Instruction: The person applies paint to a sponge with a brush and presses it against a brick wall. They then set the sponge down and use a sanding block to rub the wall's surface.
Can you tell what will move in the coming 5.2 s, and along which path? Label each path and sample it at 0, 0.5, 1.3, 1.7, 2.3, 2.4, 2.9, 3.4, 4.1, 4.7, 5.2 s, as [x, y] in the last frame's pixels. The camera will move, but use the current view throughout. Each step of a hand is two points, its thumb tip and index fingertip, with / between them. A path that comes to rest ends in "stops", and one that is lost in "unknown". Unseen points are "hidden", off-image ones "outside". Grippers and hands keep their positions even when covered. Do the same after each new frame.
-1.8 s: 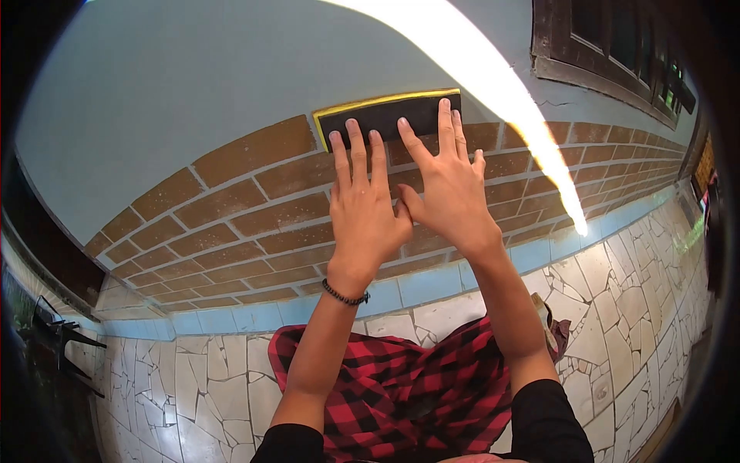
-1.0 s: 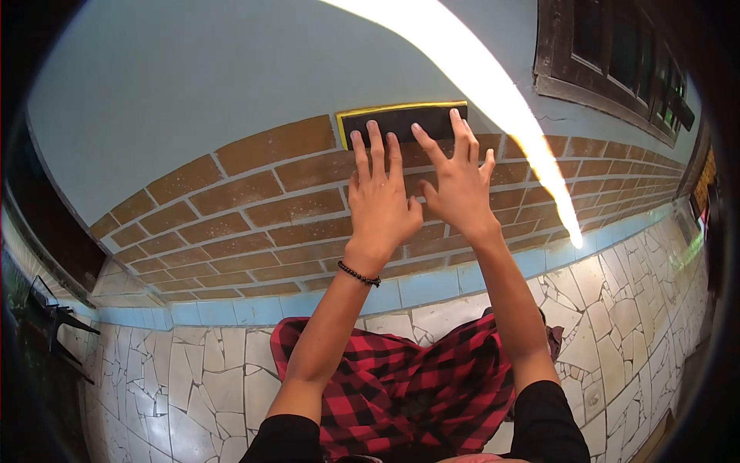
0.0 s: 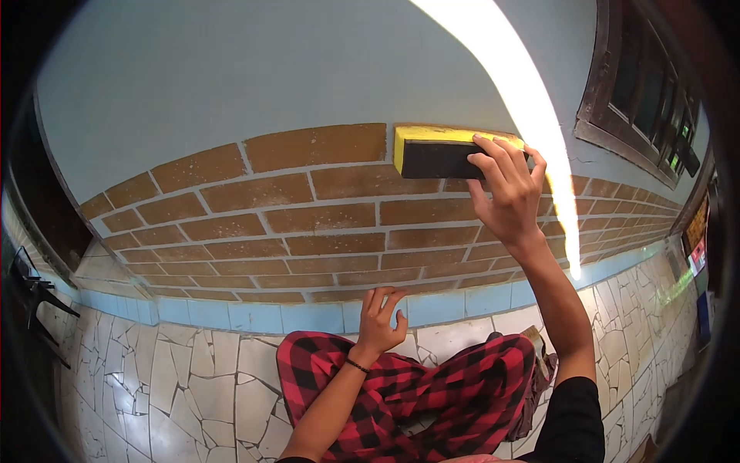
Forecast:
yellow sponge block with black backing: [458, 153] [499, 240] [486, 270] [476, 212] [466, 163] [465, 162] [459, 155] stops
left hand: [398, 312]/[406, 292] [407, 317]/[412, 299] [462, 335]/[433, 308] [443, 283]/[413, 235] [443, 236]/[422, 175] [443, 234]/[433, 179] [440, 227]/[446, 200] [439, 223]/[445, 202] [438, 221]/[445, 199] [439, 220]/[444, 199] [441, 220]/[439, 183]
right hand: [478, 179]/[476, 161] [515, 258]/[538, 244] [495, 291]/[534, 265] [511, 233]/[535, 219] [517, 188]/[533, 180] [517, 188]/[532, 180] [513, 182]/[528, 174] stops

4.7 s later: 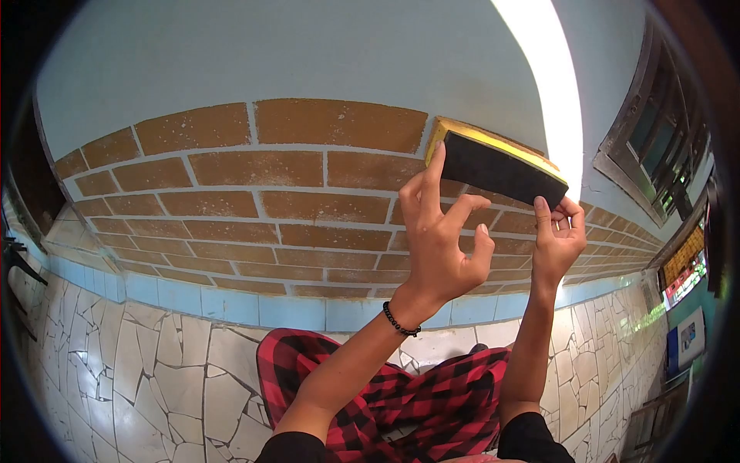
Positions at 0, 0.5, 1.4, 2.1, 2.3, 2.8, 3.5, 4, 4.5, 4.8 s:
left hand: [476, 231]/[484, 210] [477, 232]/[481, 192] [477, 234]/[476, 174] [473, 231]/[478, 175] [472, 230]/[480, 175] [472, 230]/[480, 175] [469, 226]/[474, 168] [480, 232]/[477, 166] [481, 229]/[495, 166] [482, 227]/[501, 167]
right hand: [540, 200]/[554, 195] [539, 198]/[553, 193] [537, 195]/[552, 189] [534, 192]/[556, 186] [533, 192]/[555, 187] [532, 189]/[552, 183] [527, 178]/[545, 170] [528, 183]/[544, 169] [501, 206]/[525, 180] [483, 214]/[504, 183]

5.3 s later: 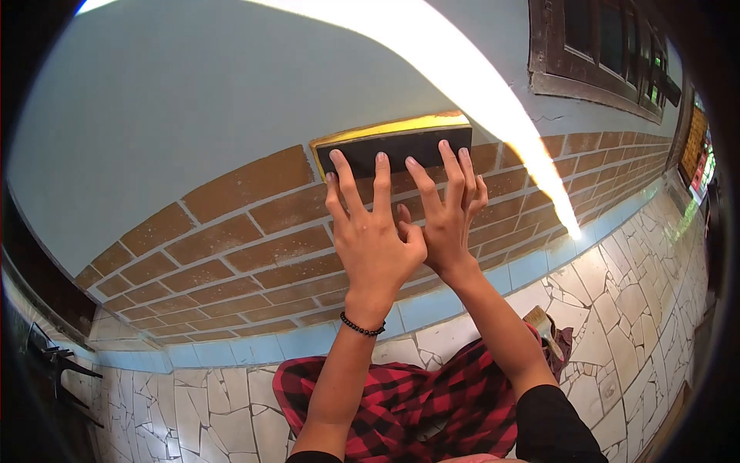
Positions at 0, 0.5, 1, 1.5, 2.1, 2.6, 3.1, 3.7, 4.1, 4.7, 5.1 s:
yellow sponge block with black backing: [393, 145] [393, 146] [389, 144] [390, 143] [400, 151] [397, 153] [457, 276] [485, 282] [499, 278] [491, 289] [487, 291]
left hand: [396, 218]/[384, 158] [392, 220]/[382, 157] [396, 218]/[387, 156] [397, 217]/[388, 158] [407, 225]/[398, 182] [386, 310]/[390, 292] [395, 331]/[393, 325] [417, 351]/[414, 346] [421, 342]/[414, 345] [416, 336]/[411, 338] [415, 335]/[409, 336]
right hand: [406, 205]/[408, 162] [402, 209]/[404, 164] [402, 207]/[401, 155] [401, 206]/[404, 160] [433, 182]/[429, 172] [440, 167]/[434, 165] [458, 305]/[475, 268] [475, 317]/[480, 282] [480, 305]/[488, 280] [470, 316]/[480, 289] [468, 316]/[478, 291]

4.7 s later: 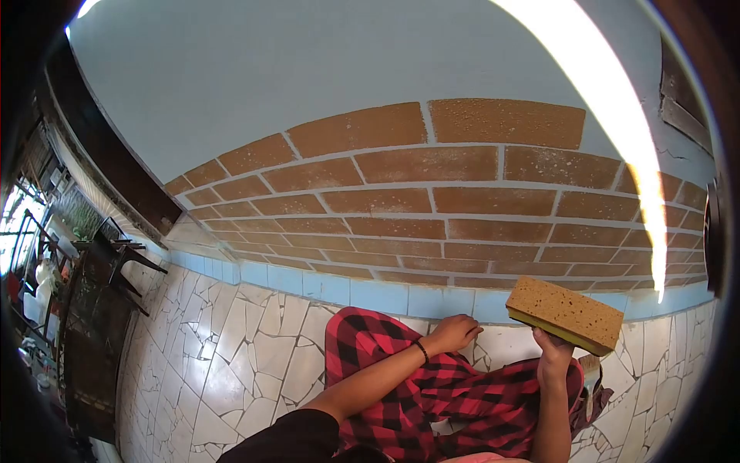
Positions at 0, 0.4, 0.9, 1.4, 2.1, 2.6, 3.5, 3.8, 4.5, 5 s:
yellow sponge block with black backing: [564, 315] [560, 316] [574, 320] [655, 412] hidden hidden hidden hidden hidden hidden
small paint can: [587, 378] [587, 378] [587, 378] [587, 378] [587, 378] [577, 381] [615, 358] stops
paintbrush with wooden handle: [591, 375] [591, 375] [591, 375] [591, 375] [591, 375] [587, 380] [625, 358] stops
crumpled maroon cloth: [592, 405] [592, 405] [592, 405] [592, 405] [592, 405] [592, 405] [592, 405] [579, 425] hidden hidden
left hand: [478, 331]/[472, 330] [477, 329]/[472, 328] [474, 329]/[471, 325] [464, 331]/[464, 323] [559, 394]/[559, 374] [570, 405]/[567, 366] [606, 378]/[611, 346] [561, 443]/[584, 408] outside/[601, 460] [627, 377]/[619, 362]
right hand: [534, 334]/[555, 310] [532, 333]/[553, 311] [542, 328]/[559, 316] [626, 404]/[640, 398] unknown

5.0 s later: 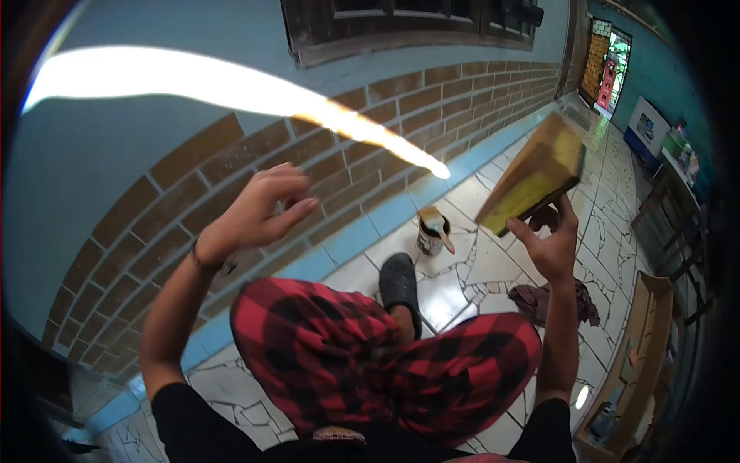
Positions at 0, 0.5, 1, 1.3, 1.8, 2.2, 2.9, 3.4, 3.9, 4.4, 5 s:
yellow sponge block with black backing: [534, 176] [384, 127] [291, 61] [292, 58] [305, 83] [305, 89] [276, 110] [275, 110] [283, 109] [273, 110] [274, 110]
left hand: [312, 212]/[293, 210] [283, 223]/[283, 211] [248, 214]/[246, 204] [250, 197]/[247, 187] [269, 163]/[264, 153] [269, 162]/[254, 136] [276, 175]/[254, 138] [279, 175]/[252, 137] unknown
right hand: [512, 222]/[531, 191] [413, 161]/[407, 120] [317, 75]/[320, 42] [323, 68]/[320, 37] [338, 88]/[327, 61] [338, 90]/[324, 68] [321, 107]/[306, 83] [317, 107]/[303, 85] stops

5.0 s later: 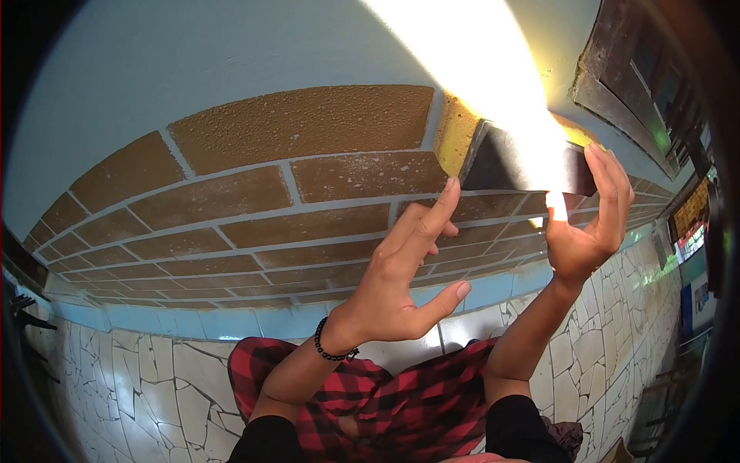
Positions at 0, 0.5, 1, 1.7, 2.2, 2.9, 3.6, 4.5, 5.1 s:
yellow sponge block with black backing: [515, 147] [514, 148] [514, 149] [539, 156] [544, 153] [550, 143] [565, 151] [563, 153] [554, 157]
right hand: [563, 184]/[585, 151] [562, 185]/[583, 149] [560, 187]/[582, 151] [571, 189]/[588, 153] [573, 191]/[590, 154] [572, 184]/[595, 154] [556, 224]/[596, 193] [531, 221]/[586, 186] [492, 239]/[565, 194]

